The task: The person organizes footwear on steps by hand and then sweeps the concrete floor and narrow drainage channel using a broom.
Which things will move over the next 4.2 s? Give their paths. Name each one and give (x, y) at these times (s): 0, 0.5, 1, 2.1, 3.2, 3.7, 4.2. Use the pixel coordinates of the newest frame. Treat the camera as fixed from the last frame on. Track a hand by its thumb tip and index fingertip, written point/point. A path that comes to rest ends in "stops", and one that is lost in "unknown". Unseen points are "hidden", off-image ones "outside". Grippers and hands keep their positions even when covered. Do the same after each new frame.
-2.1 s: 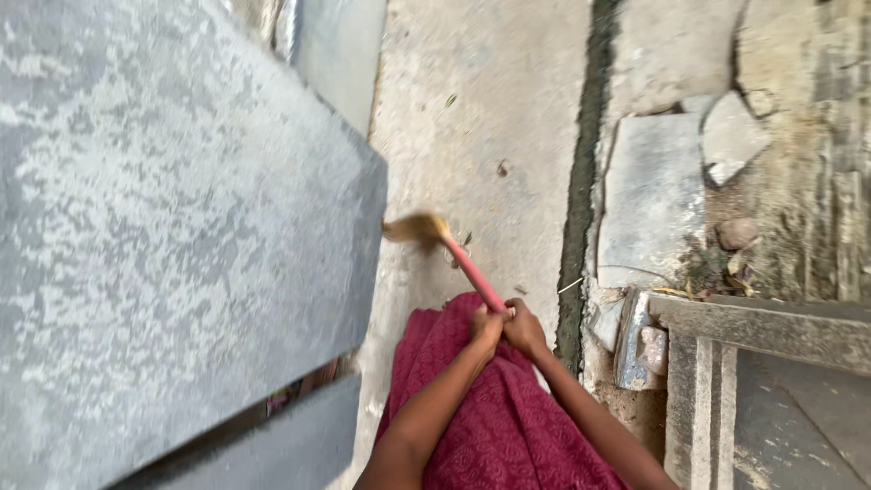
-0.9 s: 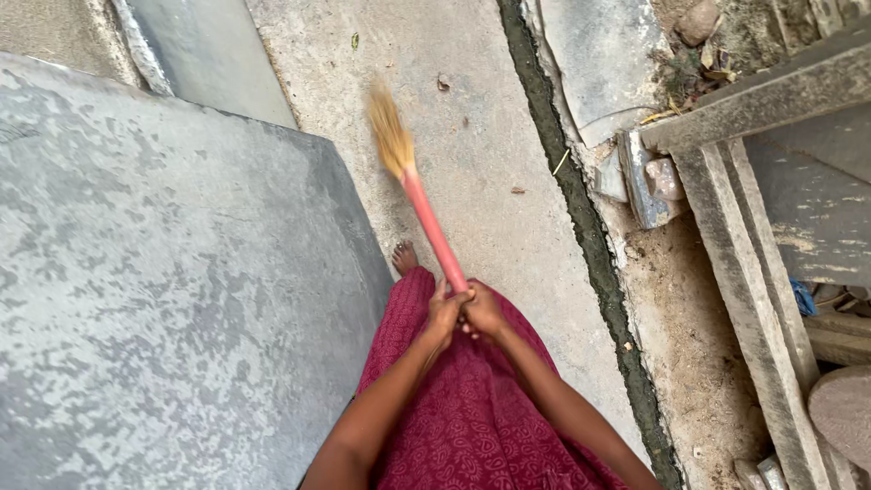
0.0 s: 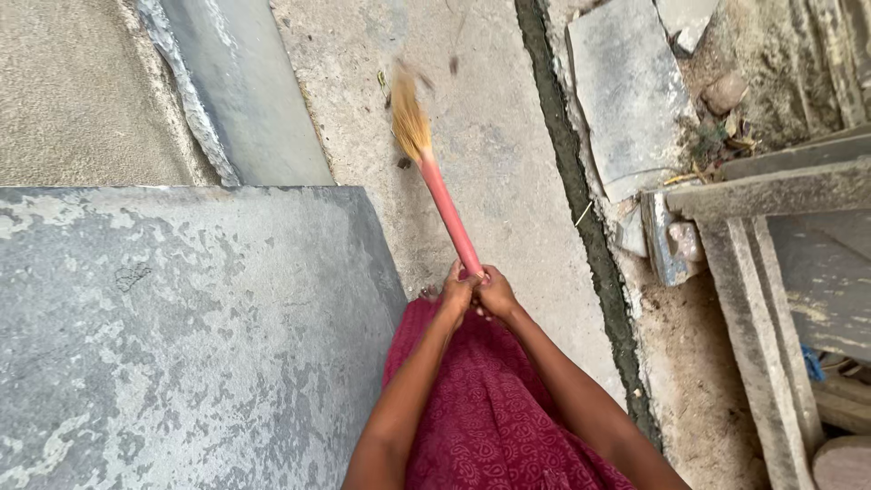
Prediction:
grass broom with pink handle: (434, 180) (516, 256) (483, 60) outside outside (489, 110) outside
left hand: (480, 278)/(465, 263) (537, 284)/(535, 291) (560, 181)/(534, 165) outside outside (569, 5)/(578, 5) outside
right hand: (478, 283)/(477, 276) (516, 282)/(514, 299) (545, 186)/(540, 177) outside/(507, 15) outside (578, 5)/(576, 14) outside

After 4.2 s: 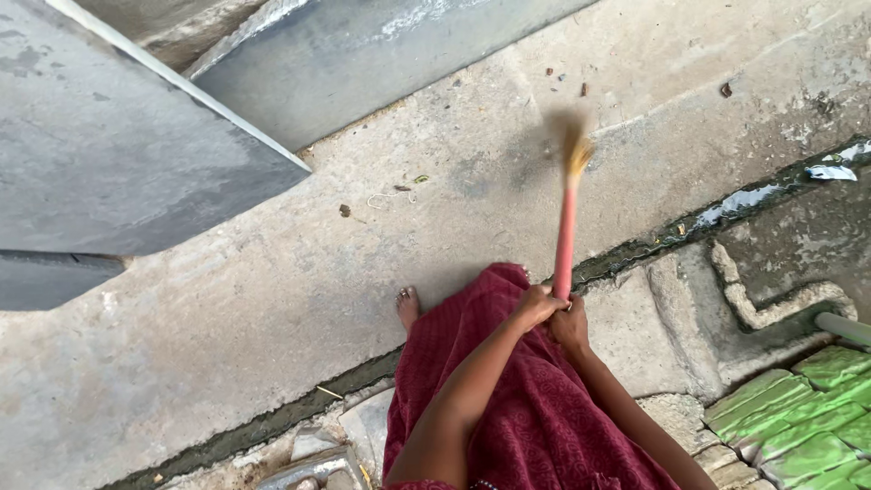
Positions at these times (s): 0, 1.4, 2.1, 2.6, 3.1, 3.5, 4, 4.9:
grass broom with pink handle: (570, 201) (368, 244) (402, 231) (613, 108) (557, 156) (715, 49) (655, 43) (726, 65)
left hand: (566, 305)/(557, 300) (437, 293)/(441, 298) (479, 286)/(477, 285) (610, 237)/(593, 224) (609, 219)/(603, 227) (705, 171)/(679, 159) (687, 122)/(664, 121) (741, 150)/(719, 149)
right hand: (550, 308)/(558, 298) (438, 303)/(433, 309) (477, 295)/(471, 292) (606, 235)/(609, 216) (598, 228)/(584, 230) (696, 172)/(697, 165) (684, 122)/(672, 123) (727, 153)/(722, 151)

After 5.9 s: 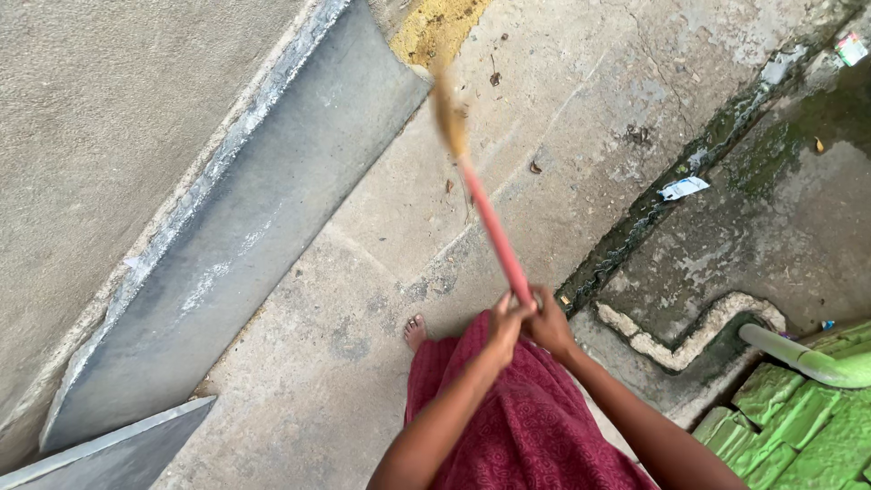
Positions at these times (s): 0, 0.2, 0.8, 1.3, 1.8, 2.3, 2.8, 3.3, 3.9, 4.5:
grass broom with pink handle: (474, 186) (448, 300) (486, 202) (575, 175) (571, 234) (633, 162) (643, 85) (712, 202) (747, 217) (765, 169)
white and blue wrapper: (683, 188) (683, 188) (683, 188) (683, 188) (683, 188) (683, 188) (683, 188) (683, 188) (678, 164) (673, 163)
left hand: (533, 308)/(513, 293) (541, 351)/(538, 354) (562, 317)/(545, 300) (609, 272)/(601, 262) (623, 296)/(612, 296) (602, 268)/(600, 262) (621, 232)/(619, 205) (707, 292)/(700, 286) (737, 300)/(722, 302) (760, 279)/(748, 278)
right hand: (523, 311)/(527, 292) (534, 367)/(527, 348) (556, 324)/(555, 300) (599, 275)/(609, 258) (611, 302)/(606, 296) (584, 256)/(587, 254) (610, 234)/(618, 221) (693, 286)/(687, 283) (718, 293)/(710, 293) (745, 271)/(747, 262)

